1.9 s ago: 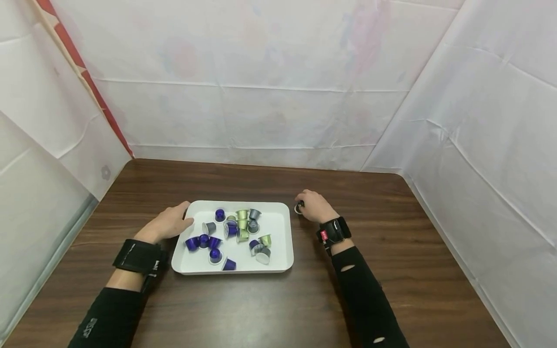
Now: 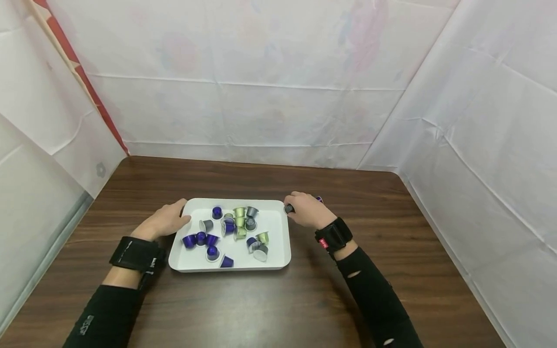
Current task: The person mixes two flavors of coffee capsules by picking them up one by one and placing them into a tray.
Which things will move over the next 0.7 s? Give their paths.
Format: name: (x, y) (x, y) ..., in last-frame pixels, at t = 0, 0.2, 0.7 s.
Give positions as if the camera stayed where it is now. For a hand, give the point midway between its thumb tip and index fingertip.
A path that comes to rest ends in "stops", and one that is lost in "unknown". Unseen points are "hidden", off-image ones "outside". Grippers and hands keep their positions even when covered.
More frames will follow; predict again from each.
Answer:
gray coffee capsule: (289, 209) (284, 209) (271, 211)
right hand: (279, 212) (274, 212) (262, 215)

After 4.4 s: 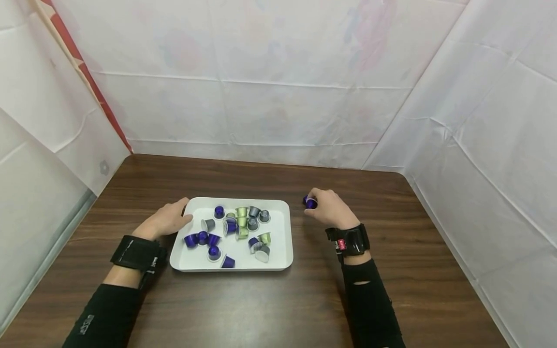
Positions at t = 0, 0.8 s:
purple coffee capsule: (312, 204) (284, 209)
right hand: (300, 206) (273, 213)

